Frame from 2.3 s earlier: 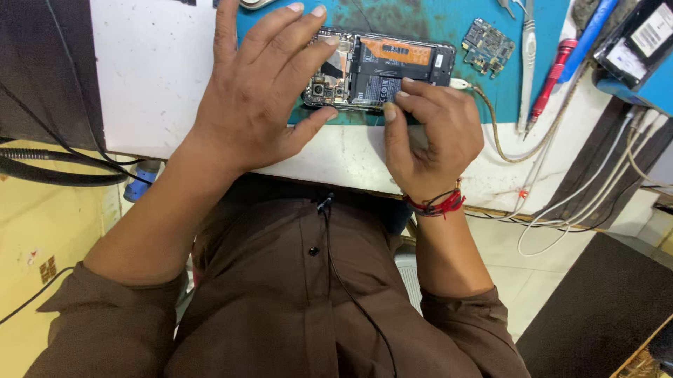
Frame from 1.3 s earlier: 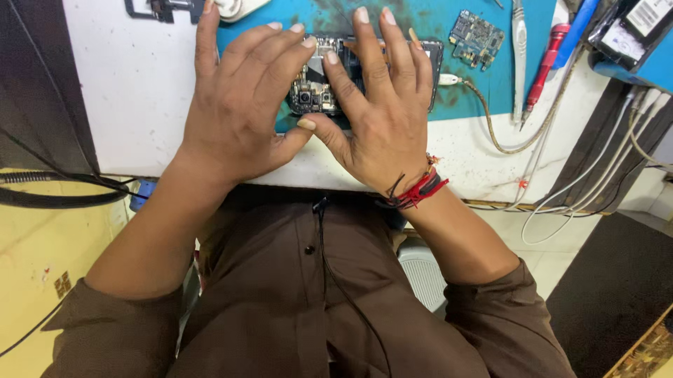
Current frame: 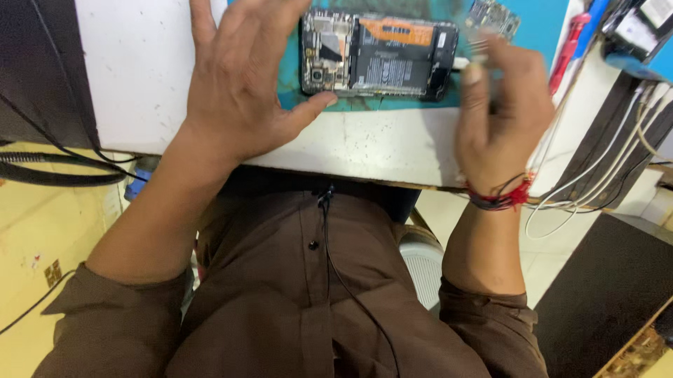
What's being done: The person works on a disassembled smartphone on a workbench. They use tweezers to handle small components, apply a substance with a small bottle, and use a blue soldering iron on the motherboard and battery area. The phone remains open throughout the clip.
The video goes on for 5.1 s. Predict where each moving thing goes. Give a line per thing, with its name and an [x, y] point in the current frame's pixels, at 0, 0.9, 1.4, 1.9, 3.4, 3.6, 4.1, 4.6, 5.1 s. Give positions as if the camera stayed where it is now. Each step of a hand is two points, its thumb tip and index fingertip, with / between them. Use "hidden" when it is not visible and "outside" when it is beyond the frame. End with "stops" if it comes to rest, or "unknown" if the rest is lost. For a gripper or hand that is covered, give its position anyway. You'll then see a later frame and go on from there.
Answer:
opened smartphone with exposed battery: [379, 58] [381, 54] [385, 57] [382, 52] [382, 48] [380, 49] [380, 49] [380, 49] [390, 38]
blue handheld tool with thin metal tip: hidden hidden hidden hidden hidden [645, 171] [389, 174] [406, 196] [397, 177]
slim white hand tool: hidden [350, 49] [345, 65] hidden hidden hidden hidden hidden hidden
left hand: [316, 103]/[301, 6] [317, 107]/[273, 1] [322, 109]/[280, 1] [317, 99]/outside [322, 106]/[313, 22] [348, 125]/[324, 32] [361, 103]/[373, 105] [316, 110]/[292, 21] [349, 116]/[333, 11]
right hand: [480, 68]/[489, 41] [384, 66]/[378, 48] [381, 75]/[362, 54] [452, 26]/[461, 16] unknown

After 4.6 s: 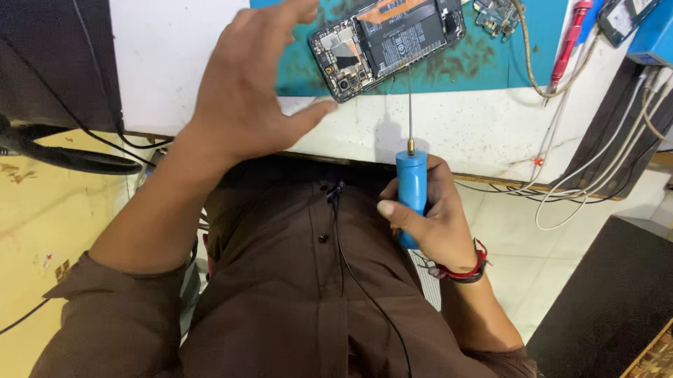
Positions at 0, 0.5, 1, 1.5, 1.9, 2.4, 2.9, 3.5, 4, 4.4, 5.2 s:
opened smartphone with exposed battery: [387, 40] [397, 29] [396, 32] [397, 33] [397, 33] [396, 31] [397, 32] [394, 32] [394, 30] [397, 30] [397, 21]
blue handheld tool with thin metal tip: [411, 189] [402, 169] [400, 171] [399, 176] [400, 176] [404, 173] [398, 167] [388, 161] [385, 156] [392, 150] [452, 69]
left hand: [323, 101]/[303, 10] [355, 108]/[342, 1] [355, 110]/[342, 3] [361, 110]/[343, 9] [356, 111]/[343, 10] [356, 112]/[343, 12] [356, 111]/[343, 7] [354, 111]/[341, 1] [353, 109]/[341, 2] [356, 114]/[337, 1] [353, 103]/[341, 0]
right hand: [389, 208]/[405, 167] [384, 179]/[414, 150] [379, 176]/[413, 154] [380, 180]/[411, 157] [383, 182]/[412, 157] [387, 179]/[415, 153] [382, 175]/[410, 145] [374, 169]/[403, 140] [372, 164]/[399, 134] [380, 160]/[405, 128] [450, 89]/[448, 47]

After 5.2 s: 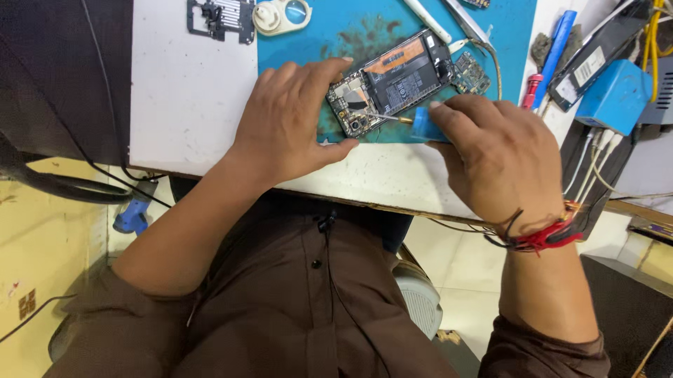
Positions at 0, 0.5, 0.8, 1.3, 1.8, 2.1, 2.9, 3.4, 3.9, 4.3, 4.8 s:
blue handheld tool with thin metal tip: [436, 124] [440, 138] [436, 154] [406, 198] [390, 210] [392, 214] [395, 216] [399, 216] [401, 214] stops
left hand: [350, 145]/[345, 64] [351, 142]/[345, 71] [353, 143]/[342, 75] stops
right hand: [435, 139]/[432, 106] [442, 151]/[439, 121] [437, 170]/[437, 139] [393, 203]/[415, 180] [377, 214]/[402, 193] [381, 219]/[404, 196] [385, 222]/[407, 197] [388, 223]/[409, 197] [389, 220]/[411, 193] stops

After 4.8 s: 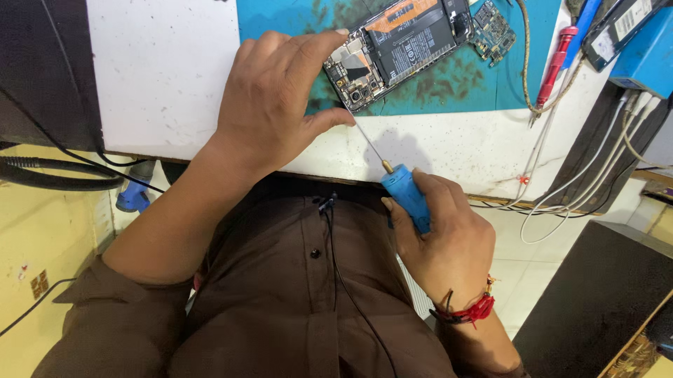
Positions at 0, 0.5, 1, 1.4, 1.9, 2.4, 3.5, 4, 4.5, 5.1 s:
blue handheld tool with thin metal tip: [407, 195] [398, 193] [393, 190] [391, 187] [388, 183] [386, 185] [385, 183] [383, 179] stops
right hand: [393, 206]/[417, 173] [385, 200]/[411, 173] [378, 194]/[406, 169] [375, 190]/[404, 166] [371, 186]/[400, 162] [369, 188]/[399, 166] [368, 185]/[397, 161] [365, 181]/[395, 158] [366, 181]/[397, 157] [372, 183]/[399, 156]

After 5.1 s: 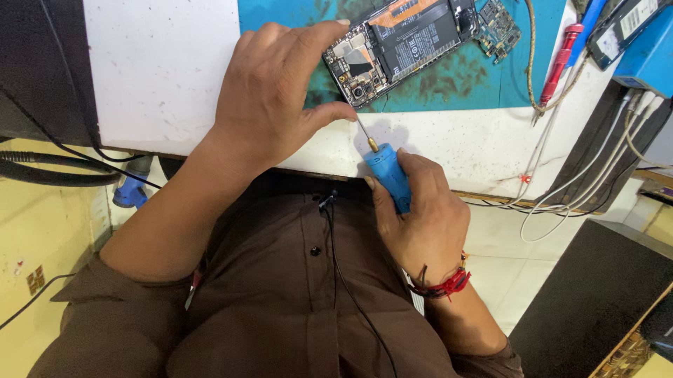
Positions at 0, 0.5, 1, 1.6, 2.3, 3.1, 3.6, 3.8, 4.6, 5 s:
opened smartphone with exposed battery: [400, 45] [402, 46] [397, 45] [385, 67] [364, 61] [364, 62] [361, 61] stops
blue handheld tool with thin metal tip: [389, 175] [388, 167] [398, 144] [495, 126] [524, 147] [522, 146] [531, 134] [519, 140] [523, 127] [518, 124]
left hand: [351, 128]/[336, 36] [354, 124]/[338, 32] [354, 123]/[332, 20] [333, 115]/[328, 34] [378, 135]/[386, 98] [375, 121]/[383, 95] [374, 123]/[381, 95] [392, 132]/[396, 89] [423, 141]/[429, 66] [418, 139]/[429, 68]
right hand: [373, 181]/[402, 153] [377, 175]/[402, 143] [389, 158]/[413, 123] [467, 132]/[512, 101] [504, 157]/[535, 127] [505, 158]/[534, 129] [515, 144]/[542, 118] [508, 150]/[534, 121] [509, 142]/[534, 110] [507, 140]/[531, 107]

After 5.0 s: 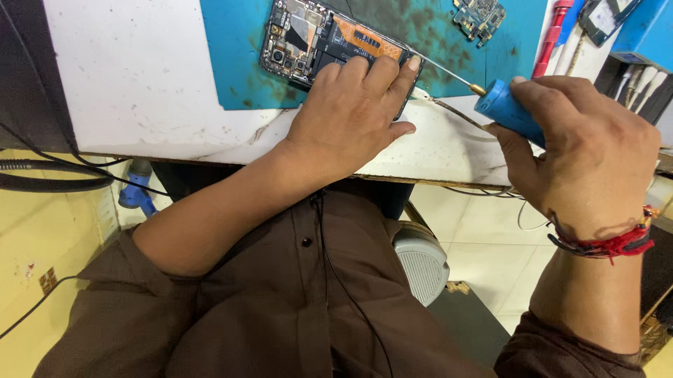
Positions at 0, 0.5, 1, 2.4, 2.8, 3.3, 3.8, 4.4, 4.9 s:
blue handheld tool with thin metal tip: [510, 111] [504, 111] [498, 109] [475, 95] [494, 125] [427, 199] [483, 167] [453, 158] [441, 146]
left hand: [408, 131]/[415, 57] [404, 130]/[408, 66] [402, 125]/[406, 66] [403, 126]/[409, 68] [389, 135]/[392, 91] [321, 181]/[321, 171] [261, 142]/[261, 134] [354, 108]/[344, 16] [375, 84]/[392, 37]
right hand: [499, 128]/[522, 92] [492, 128]/[514, 85] [486, 127]/[508, 84] [466, 115]/[487, 69] [467, 131]/[503, 104] [412, 222]/[425, 183] [459, 175]/[491, 150] [433, 161]/[470, 137] [422, 149]/[456, 126]

